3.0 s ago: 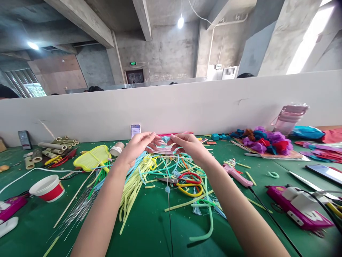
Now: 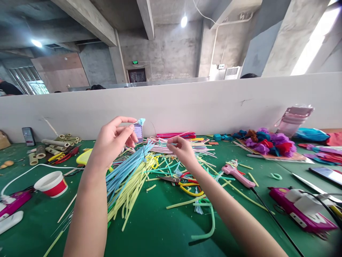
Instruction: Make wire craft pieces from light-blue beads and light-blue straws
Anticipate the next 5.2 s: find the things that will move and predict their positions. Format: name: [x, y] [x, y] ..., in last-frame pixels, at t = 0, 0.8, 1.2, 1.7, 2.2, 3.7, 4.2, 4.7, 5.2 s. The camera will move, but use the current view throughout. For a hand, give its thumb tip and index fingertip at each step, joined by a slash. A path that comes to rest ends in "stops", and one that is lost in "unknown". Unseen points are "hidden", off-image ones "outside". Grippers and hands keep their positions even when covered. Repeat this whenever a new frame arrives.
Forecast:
wire craft piece with light-blue beads and straw: [142, 124] [155, 128] [159, 130] [159, 133] [165, 136] [159, 139] [150, 146] [176, 171] [164, 169]
left hand: [137, 126]/[138, 122] [152, 131]/[154, 130] [154, 143]/[155, 137] [155, 138]/[154, 141] [162, 141]/[159, 141] [161, 145]/[156, 147] [153, 151]/[148, 153] [173, 175]/[178, 168] [162, 175]/[160, 176]
right hand: [167, 144]/[167, 143] [161, 141]/[157, 138] [163, 140]/[158, 138] [163, 139]/[159, 140] [163, 140]/[162, 145] [170, 139]/[165, 145] [191, 126]/[182, 120] [195, 134]/[177, 129] [195, 130]/[184, 123]

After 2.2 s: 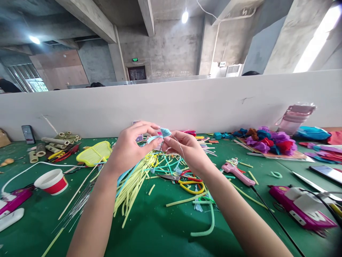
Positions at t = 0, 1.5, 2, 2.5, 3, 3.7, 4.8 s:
wire craft piece with light-blue beads and straw: [165, 133] [159, 136] [150, 144] [176, 169] [164, 167] [154, 154] [149, 136]
left hand: [162, 139]/[159, 139] [161, 143]/[156, 144] [153, 149]/[148, 151] [174, 173]/[178, 166] [162, 173]/[160, 174] [153, 160]/[151, 161] [150, 143]/[147, 145]
right hand: [163, 138]/[163, 143] [170, 137]/[165, 143] [192, 123]/[182, 117] [196, 131]/[177, 126] [196, 127]/[185, 120] [196, 148]/[196, 113] [197, 172]/[205, 114]

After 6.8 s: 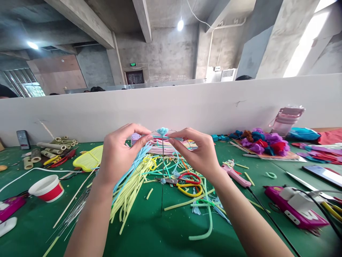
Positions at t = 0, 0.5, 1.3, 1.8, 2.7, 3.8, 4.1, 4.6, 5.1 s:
wire craft piece with light-blue beads and straw: [163, 133] [164, 131] [162, 139] [166, 140] [169, 156] [166, 157] [167, 164] [168, 172] [168, 174]
left hand: [151, 135]/[150, 136] [149, 133]/[149, 134] [162, 141]/[161, 140] [165, 137]/[164, 137] [171, 152]/[169, 154] [168, 157]/[165, 158] [167, 159]/[165, 158] [162, 174]/[165, 168] [159, 183]/[165, 177]
right hand: [170, 141]/[167, 139] [174, 137]/[171, 138] [168, 145]/[165, 146] [172, 144]/[168, 147] [169, 156]/[173, 158] [168, 156]/[167, 156] [176, 170]/[173, 165] [175, 176]/[172, 172] [176, 178]/[172, 178]

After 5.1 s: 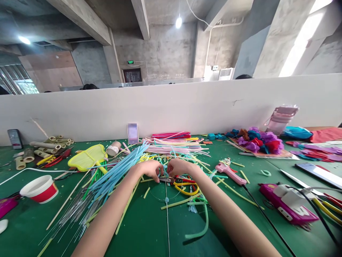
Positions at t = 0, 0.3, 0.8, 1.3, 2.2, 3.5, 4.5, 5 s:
wire craft piece with light-blue beads and straw: [165, 173] [165, 171] [165, 164] [164, 163] [164, 163] [162, 161] [163, 165] [162, 141]
left hand: [156, 182]/[162, 176] [160, 173]/[162, 172] [163, 164]/[164, 161] [162, 161]/[163, 160] [164, 162]/[163, 163] [160, 156]/[158, 158] [161, 165]/[161, 165] [158, 142]/[159, 142]
right hand: [172, 177]/[169, 177] [168, 174]/[168, 172] [166, 166]/[166, 162] [166, 163]/[166, 163] [164, 163]/[165, 162] [169, 158]/[168, 158] [169, 168]/[167, 169] [165, 140]/[165, 142]

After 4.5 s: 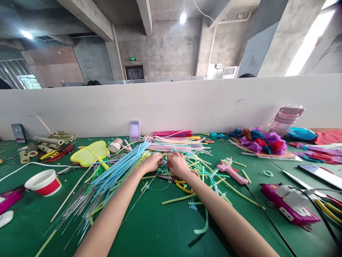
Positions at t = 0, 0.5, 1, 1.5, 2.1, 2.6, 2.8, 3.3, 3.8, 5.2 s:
wire craft piece with light-blue beads and straw: [165, 163] [165, 139] [163, 137] [159, 146] [155, 145] [156, 144] [162, 144] [166, 140] [164, 138] [173, 132]
left hand: [163, 162]/[163, 162] [161, 139]/[162, 140] [159, 143]/[166, 130] [155, 150]/[154, 155] [151, 150]/[147, 140] [152, 149]/[159, 142] [160, 148]/[167, 140] [168, 144]/[169, 134] [169, 143]/[168, 131] [163, 138]/[158, 127]
right hand: [171, 165]/[168, 166] [168, 138]/[168, 139] [171, 142]/[168, 142] [170, 147]/[163, 154] [161, 151]/[165, 145] [172, 139]/[165, 152] [173, 133]/[168, 148] [174, 141]/[172, 140] [176, 137]/[172, 138] [178, 125]/[179, 137]

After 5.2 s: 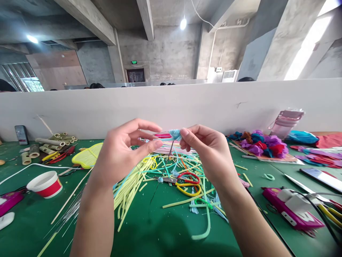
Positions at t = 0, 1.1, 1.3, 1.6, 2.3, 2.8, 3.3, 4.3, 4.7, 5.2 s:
wire craft piece with light-blue beads and straw: [175, 136] [173, 137] [174, 139] [176, 140] [174, 145] [171, 152] [169, 151] [170, 155] [170, 150] [171, 151]
left hand: [165, 142]/[160, 131] [163, 146]/[156, 144] [165, 145]/[156, 141] [166, 140]/[160, 136] [162, 139]/[167, 153] [164, 142]/[164, 158] [164, 151]/[161, 155] [171, 153]/[166, 157] [168, 149]/[163, 154] [170, 149]/[164, 154]
right hand: [180, 129]/[180, 140] [178, 132]/[174, 139] [177, 136]/[171, 146] [177, 138]/[174, 150] [176, 145]/[174, 153] [168, 159]/[170, 163] [162, 157]/[167, 163] [166, 155]/[172, 163] [174, 141]/[172, 159] [172, 150]/[174, 154]

